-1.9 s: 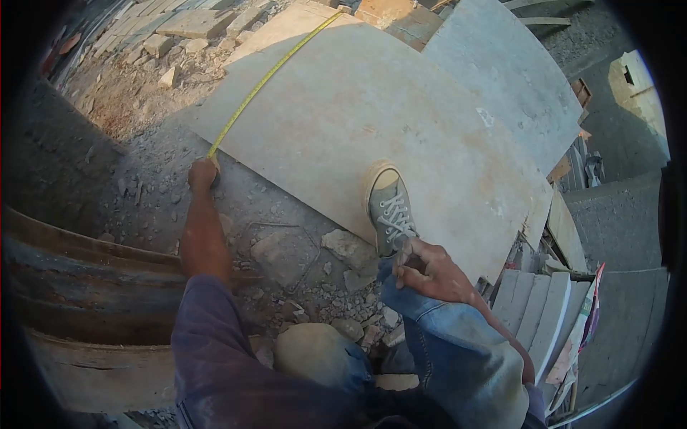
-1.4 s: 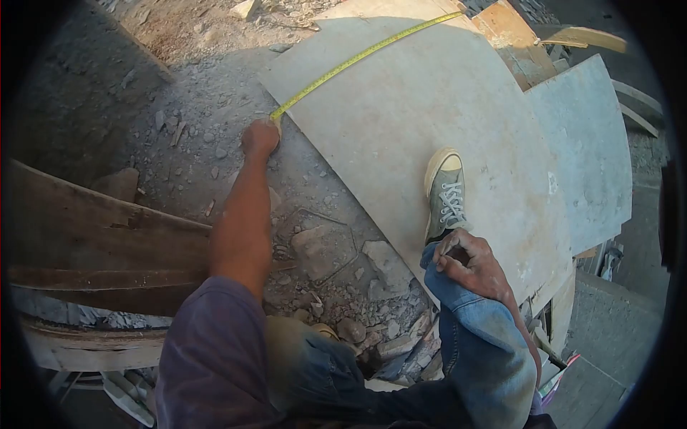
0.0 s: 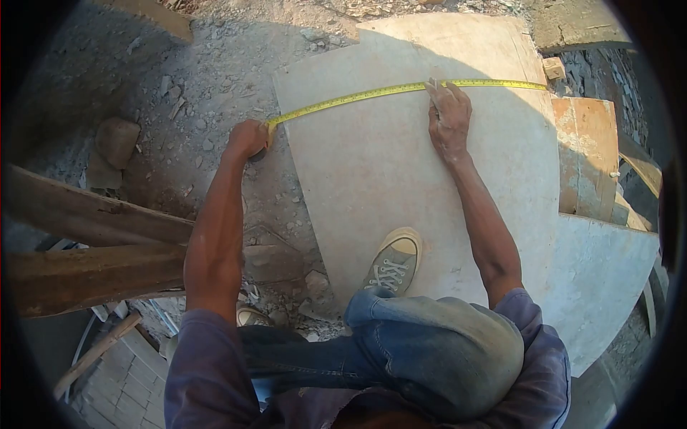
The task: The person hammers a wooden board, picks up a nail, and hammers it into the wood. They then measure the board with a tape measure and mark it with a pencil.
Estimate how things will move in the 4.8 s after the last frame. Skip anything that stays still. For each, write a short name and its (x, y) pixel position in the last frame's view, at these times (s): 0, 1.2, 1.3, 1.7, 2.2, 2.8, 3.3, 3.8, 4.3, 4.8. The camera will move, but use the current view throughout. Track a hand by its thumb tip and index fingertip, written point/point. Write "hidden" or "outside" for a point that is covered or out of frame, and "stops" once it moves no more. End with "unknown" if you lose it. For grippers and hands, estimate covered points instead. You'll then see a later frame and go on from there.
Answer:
red and black tape measure with yellow blade: (261, 144) (266, 134) (275, 142) (275, 143) (273, 140) (280, 129) stops
short thin pencil: (435, 90) hidden hidden hidden (479, 112) (501, 85) (498, 86) (496, 87) (483, 87) (477, 86)
left hand: (265, 127)/(261, 139) (305, 120)/(297, 103) (333, 113)/(329, 95) (358, 99)/(347, 98) stops
right hand: (435, 105)/(429, 85) (434, 111)/(428, 92) (432, 112)/(427, 93) (430, 109)/(425, 91) (473, 106)/(475, 99) (495, 80)/(496, 80) (493, 83)/(493, 83) (489, 81)/(490, 82) (477, 82)/(477, 82) (470, 82)/(472, 83)

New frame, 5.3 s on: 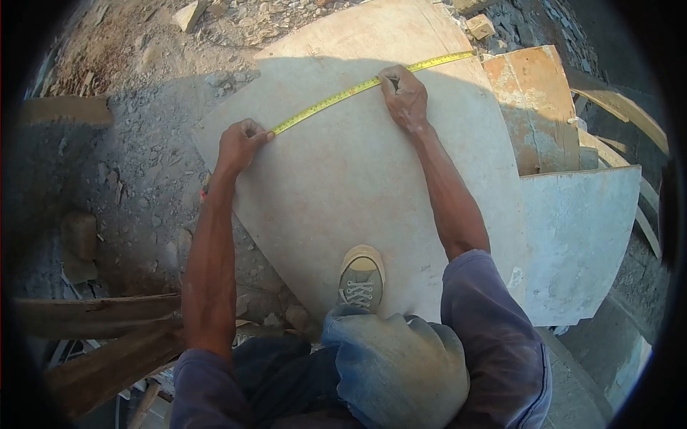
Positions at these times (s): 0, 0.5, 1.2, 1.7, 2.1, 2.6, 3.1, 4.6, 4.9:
red and black tape measure with yellow blade: (206, 191) (206, 189) (207, 193) (208, 193) (208, 193) (206, 191) (207, 194) (210, 189) (239, 182)
short thin pencil: (392, 80) (389, 78) (378, 91) (330, 108) (383, 108) (395, 96) (357, 107) (360, 102) (362, 103)
right hand: (384, 78)/(385, 78) (381, 76)/(382, 76) (364, 88)/(365, 87) (319, 106)/(323, 105) (370, 105)/(373, 103) (386, 92)/(389, 91) (346, 102)/(349, 101) (353, 102)/(354, 99) (353, 102)/(354, 99)

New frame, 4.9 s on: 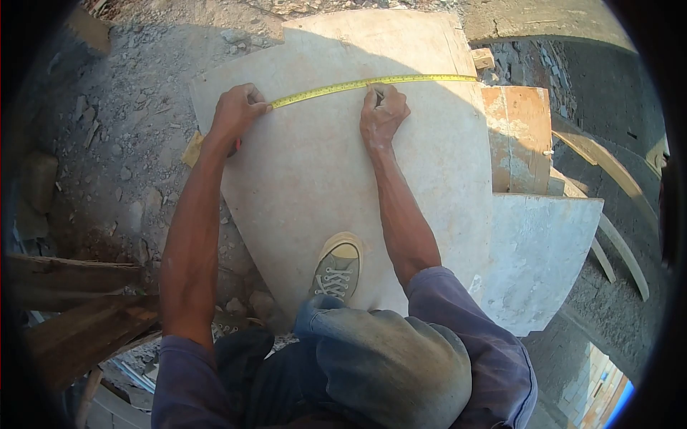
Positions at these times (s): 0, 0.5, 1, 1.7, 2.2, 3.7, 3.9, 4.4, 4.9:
red and black tape measure with yellow blade: (233, 145) (235, 145) (230, 147) (231, 147) (231, 148) (204, 156) (200, 156) stops
short thin pencil: (378, 95) (332, 101) (328, 102) (281, 107) (279, 109) (367, 182) (363, 176) (362, 178) (387, 91)
left hand: (266, 107)/(258, 106) (267, 109)/(257, 106) (249, 112)/(242, 110) (249, 111)/(242, 111) (252, 112)/(244, 111) (210, 130)/(203, 132) (205, 130)/(198, 133) stops
right hand: (369, 92)/(371, 90) (324, 101)/(327, 99) (317, 100)/(319, 99) (273, 108)/(273, 105) (272, 108)/(274, 104) (354, 174)/(356, 168) (353, 172)/(357, 165) (350, 171)/(353, 164) (377, 87)/(380, 84)

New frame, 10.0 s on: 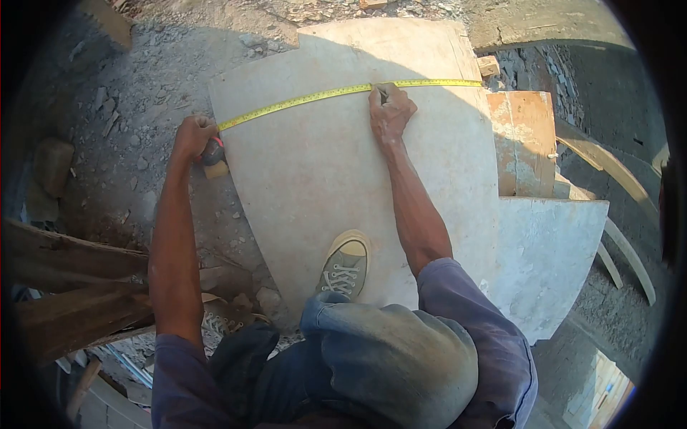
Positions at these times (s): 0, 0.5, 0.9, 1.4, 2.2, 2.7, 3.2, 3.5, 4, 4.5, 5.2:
red and black tape measure with yellow blade: (213, 151) (212, 151) (211, 151) (213, 152) (212, 158) (211, 180) (217, 179) (216, 176) (213, 162) (216, 158) (195, 156)
left hand: (213, 129)/(213, 133) (214, 127)/(212, 133) (214, 128)/(213, 133) (212, 128)/(212, 134) (214, 133)/(213, 134) (215, 152)/(216, 155) (221, 150)/(222, 152) (220, 147)/(222, 148) (217, 134)/(215, 135) (217, 130)/(216, 133) (197, 124)/(199, 126)

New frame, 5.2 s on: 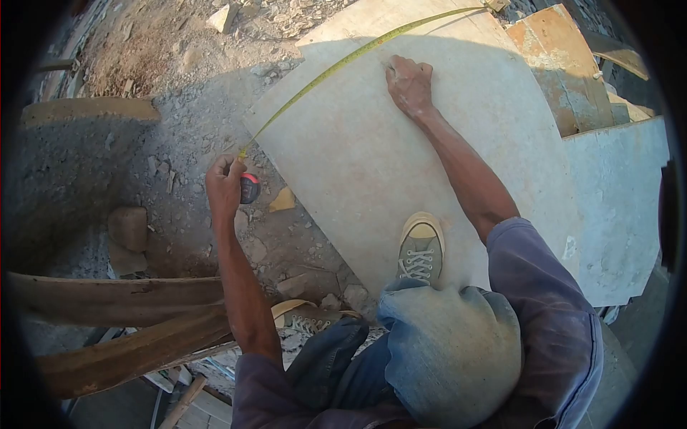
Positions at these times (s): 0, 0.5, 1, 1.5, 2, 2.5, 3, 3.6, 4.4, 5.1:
red and black tape measure with yellow blade: (248, 188) (265, 208) (336, 242) (358, 217) (424, 175) (518, 202) (533, 307) (462, 367) (470, 361) (416, 375)
short thin pencil: (392, 69) hidden hidden hidden hidden hidden (542, 282) (477, 351) hidden hidden
left hand: (239, 161)/(242, 162) (260, 178)/(263, 181) (340, 211)/(342, 212) (357, 184)/(358, 191) (424, 127)/(421, 140) (539, 169)/(532, 176) (572, 265)/(561, 268) (544, 287)/(542, 282) (532, 281)/(533, 281) (496, 347)/(504, 355)
right hand: (389, 71)/(391, 70) (392, 69)/(391, 66) (404, 92)/(386, 92) (359, 146)/(351, 155) (432, 116)/(405, 110) (539, 174)/(523, 166) (549, 285)/(534, 283) (480, 353)/(470, 353) (483, 352)/(474, 355) (431, 368)/(420, 370)

